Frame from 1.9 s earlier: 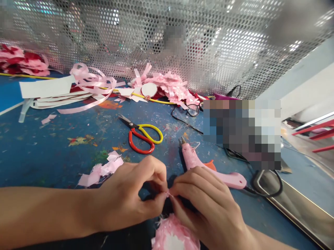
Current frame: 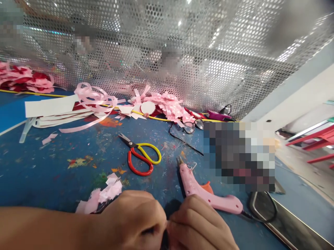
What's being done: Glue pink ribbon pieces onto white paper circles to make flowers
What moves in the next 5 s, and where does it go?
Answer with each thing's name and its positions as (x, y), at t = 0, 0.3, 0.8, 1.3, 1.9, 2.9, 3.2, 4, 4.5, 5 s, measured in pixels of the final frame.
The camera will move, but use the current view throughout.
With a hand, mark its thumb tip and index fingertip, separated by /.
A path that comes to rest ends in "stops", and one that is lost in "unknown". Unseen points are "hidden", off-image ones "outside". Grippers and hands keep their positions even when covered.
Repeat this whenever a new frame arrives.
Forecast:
small pink ribbon piece: hidden (167, 210) (166, 210) (169, 206) (167, 202) (163, 215) (163, 216) (171, 183) (169, 191) (166, 201)
left hand: (155, 214)/(155, 230) (160, 211)/(160, 207) (158, 206)/(158, 204) (157, 205)/(161, 196) (161, 204)/(172, 198) (166, 205)/(175, 211) (167, 209)/(175, 212) (161, 197)/(171, 188) (159, 201)/(170, 187) (149, 172)/(155, 197)
right hand: (171, 223)/(166, 231) (172, 207)/(169, 213) (175, 207)/(172, 213) (179, 206)/(177, 214) (180, 208)/(174, 199) (192, 203)/(179, 203) (190, 204)/(178, 205) (180, 215)/(173, 214) (168, 227)/(158, 208) (176, 217)/(175, 227)

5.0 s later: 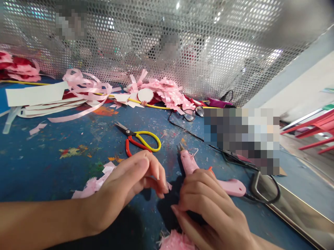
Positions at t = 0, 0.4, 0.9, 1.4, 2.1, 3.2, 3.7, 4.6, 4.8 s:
left hand: (149, 156)/(156, 182) (150, 161)/(183, 190) (174, 200)/(193, 207) (176, 216)/(186, 217) (167, 211)/(172, 219) (169, 215)/(160, 224) (170, 217)/(181, 216) (168, 231)/(175, 237) (172, 231)/(171, 233)
right hand: (180, 203)/(179, 213) (189, 203)/(185, 195) (194, 198)/(189, 206) (190, 204)/(188, 222) (180, 209)/(183, 231) (182, 208)/(178, 221) (180, 209)/(181, 228) (179, 219)/(177, 231) (178, 220)/(180, 232)

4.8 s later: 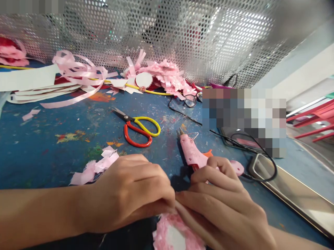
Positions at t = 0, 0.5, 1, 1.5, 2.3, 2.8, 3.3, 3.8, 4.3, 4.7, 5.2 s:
small pink ribbon piece: hidden hidden hidden (183, 147) (183, 147) (183, 147) hidden hidden hidden hidden (171, 146)
left hand: (173, 203)/(171, 206) (175, 205)/(163, 217) (168, 186)/(163, 194) (163, 158)/(163, 168) (164, 159)/(165, 174) (174, 179)/(163, 188) (184, 149)/(179, 147) (180, 148)/(179, 153) (182, 151)/(181, 154) (181, 150)/(181, 153) (166, 145)/(167, 147)
right hand: (178, 195)/(181, 205) (188, 206)/(176, 216) unknown

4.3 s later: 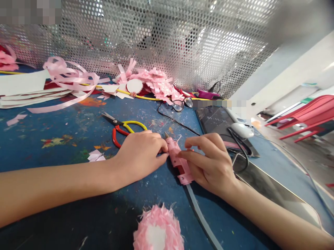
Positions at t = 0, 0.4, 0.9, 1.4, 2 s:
small pink ribbon piece: hidden hidden (155, 148) (145, 149) (145, 149)
left hand: (165, 152)/(166, 155) (165, 151)/(165, 154) (150, 146)/(152, 148) (139, 177)/(146, 179) (130, 182)/(142, 189)
right hand: (188, 150)/(178, 157) (188, 148)/(177, 153) (186, 148)/(173, 146) (189, 151)/(180, 159) (193, 153)/(188, 161)

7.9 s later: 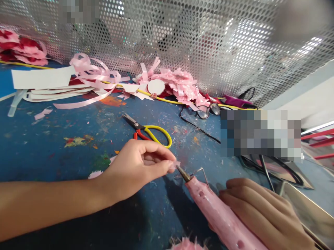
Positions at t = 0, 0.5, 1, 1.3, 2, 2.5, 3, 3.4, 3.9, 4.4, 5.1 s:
pink hot glue gun: hidden (225, 221) (233, 210) (209, 171) stops
small pink ribbon piece: (175, 165) (172, 168) (173, 163) (176, 163) (179, 175) (181, 172) (178, 175) (176, 179) stops
left hand: (176, 166)/(176, 164) (175, 169)/(176, 166) (174, 165)/(175, 163) (177, 170)/(175, 165) (184, 184)/(182, 183) (178, 176)/(184, 169) (183, 181)/(186, 167) (174, 185)/(186, 173) (166, 185)/(183, 180) (168, 186)/(170, 180) (176, 189)/(182, 170)

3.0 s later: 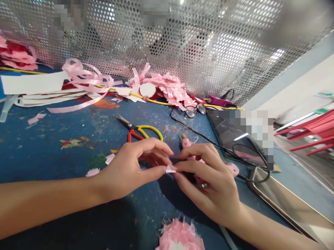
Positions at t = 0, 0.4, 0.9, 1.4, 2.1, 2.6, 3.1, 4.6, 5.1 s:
small pink ribbon piece: (171, 169) (169, 174) (168, 174) (168, 174) (169, 173) (170, 168) (165, 148) stops
left hand: (170, 168)/(173, 157) (164, 173)/(173, 162) (158, 175)/(171, 167) (159, 175)/(160, 167) (166, 176)/(169, 159) (174, 172)/(173, 166) (166, 146)/(173, 142) (81, 184)/(127, 155) (78, 168)/(140, 154)
right hand: (179, 168)/(174, 173) (179, 171)/(174, 177) (174, 176)/(173, 184) (173, 174)/(172, 180) (177, 172)/(176, 174) (178, 169)/(186, 169) (201, 176)/(187, 169) (183, 175)/(179, 179) (181, 177)/(178, 180)

